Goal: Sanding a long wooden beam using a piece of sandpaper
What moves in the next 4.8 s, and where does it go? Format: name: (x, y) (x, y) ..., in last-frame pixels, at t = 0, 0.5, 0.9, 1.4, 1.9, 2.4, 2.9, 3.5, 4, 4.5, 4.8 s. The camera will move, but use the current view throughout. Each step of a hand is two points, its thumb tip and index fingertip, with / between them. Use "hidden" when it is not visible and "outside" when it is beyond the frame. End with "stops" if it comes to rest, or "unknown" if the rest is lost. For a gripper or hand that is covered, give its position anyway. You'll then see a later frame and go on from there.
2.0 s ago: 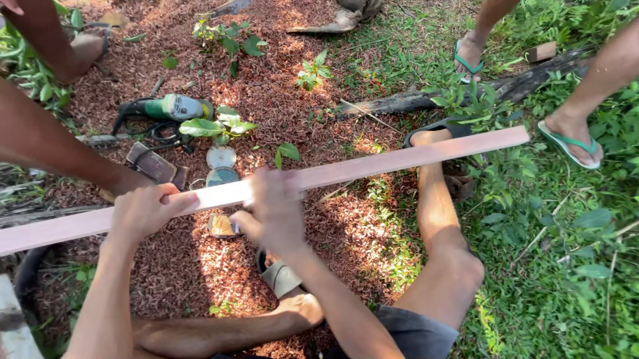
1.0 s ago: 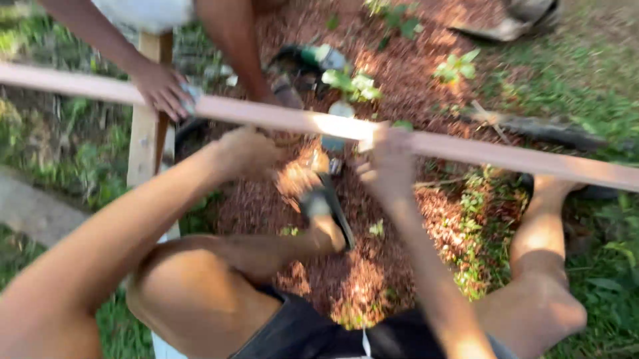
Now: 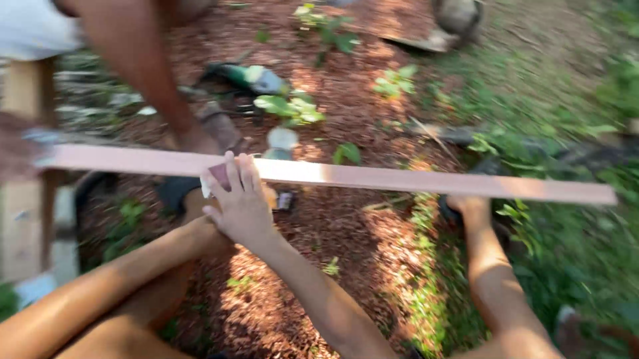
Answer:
long pinkish wooden beam: (300, 172) (300, 172) (300, 172) (300, 172) (300, 172) (300, 172) (300, 172) (300, 172) (315, 176) (282, 173) (282, 172)
folded piece of sandpaper: (217, 179) (495, 178) (257, 184) (498, 182) (328, 178) (472, 183) (305, 173) (482, 183) (375, 186) (302, 182) (287, 184)
left hand: (226, 281)/(243, 275) (226, 247)/(227, 228) (233, 243)/(228, 220) (232, 240)/(230, 222) (229, 246)/(232, 227) (233, 233)/(222, 225) (233, 242)/(239, 221) (226, 240)/(232, 221) (243, 199)/(243, 163) (218, 205)/(219, 161) (226, 191)/(227, 153)
right hand: (207, 212)/(205, 172) (466, 199)/(474, 201) (239, 217)/(249, 174) (467, 197)/(486, 194) (296, 202)/(324, 158) (457, 191)/(469, 169) (292, 199)/(304, 184) (450, 205)/(480, 178) (363, 207)/(378, 173) (302, 204)/(321, 160) (289, 211)/(285, 190)

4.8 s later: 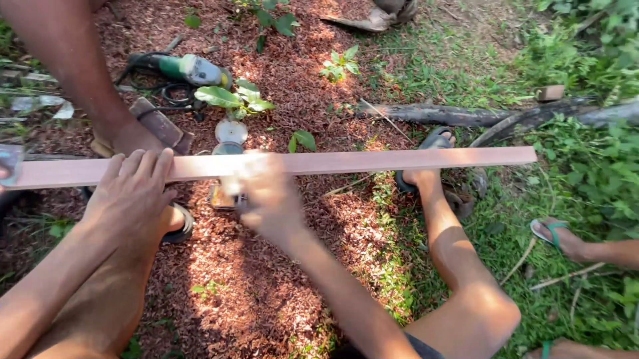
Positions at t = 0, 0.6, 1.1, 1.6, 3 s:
long pinkish wooden beam: (235, 166) (279, 170) (294, 169) (305, 167) (256, 157)
folded piece of sandpaper: (238, 177) (393, 164) (375, 173) (245, 187) (411, 158)
left hand: (172, 194)/(166, 151) (159, 183)/(172, 177) (169, 189)/(165, 156) (175, 188)/(157, 160) (169, 201)/(163, 159)
right hand: (244, 206)/(237, 184) (375, 168)/(404, 145) (384, 191)/(382, 170) (242, 212)/(243, 175) (406, 171)/(416, 166)

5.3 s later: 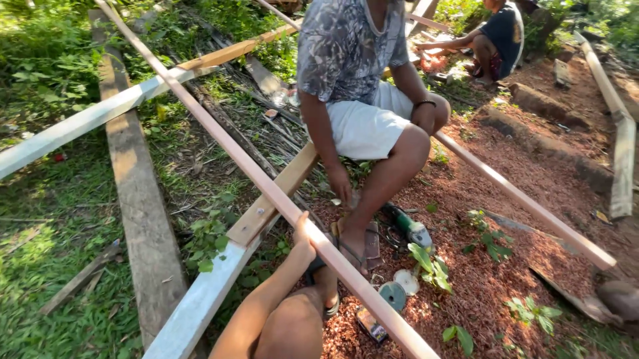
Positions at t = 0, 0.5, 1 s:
long pinkish wooden beam: (265, 184) (271, 194) (309, 193)
left hand: (313, 209)/(314, 221) (303, 216)/(308, 225) (355, 230)/(342, 247)

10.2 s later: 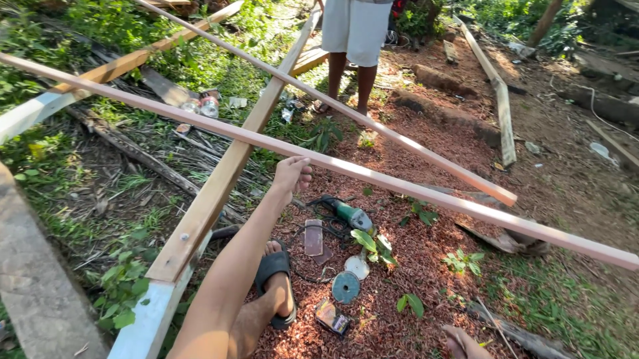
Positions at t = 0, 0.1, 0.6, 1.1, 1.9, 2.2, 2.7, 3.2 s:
long pinkish wooden beam: (295, 152) (311, 152) stops
folded piece of sandpaper: (455, 341) (459, 336) (454, 343) (456, 346) (451, 343) (458, 346) (470, 344) (478, 331)
left hand: (309, 159)/(310, 162) (313, 161)/(314, 164) (319, 164)/(321, 167) (316, 166)/(317, 171) (319, 168)/(318, 168) (319, 165)/(319, 168) (331, 162)/(331, 167) (374, 137)/(368, 129)
right hand: (451, 346)/(441, 327) (465, 324)/(449, 323) (442, 331)/(449, 340) (440, 336)/(441, 342) (427, 330)/(427, 331) (443, 337)/(441, 340) (463, 336)/(458, 316) (468, 327)/(465, 307)

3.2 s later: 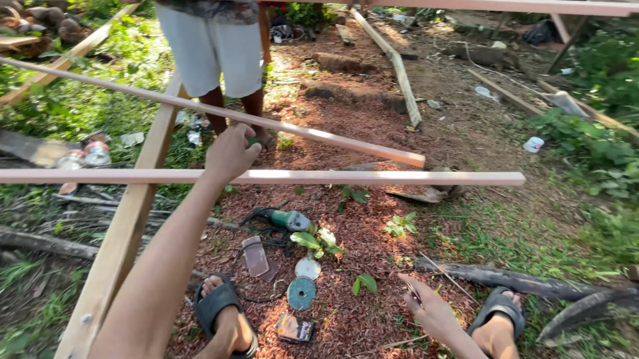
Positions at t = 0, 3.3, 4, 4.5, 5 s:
long pinkish wooden beam: (489, 5) (342, 50) (377, 293) (226, 279) (152, 292)
folded piece of sandpaper: (413, 292) (439, 303) (468, 311) (455, 291) (385, 298)
left hand: (260, 144)/(253, 137) (285, 53)/(284, 57) (321, 305)/(335, 281) (306, 294)/(311, 283) (290, 304)/(271, 298)
right hand: (404, 292)/(398, 274) (431, 305)/(427, 287) (461, 306)/(468, 296) (448, 314)/(451, 304) (384, 313)/(383, 309)

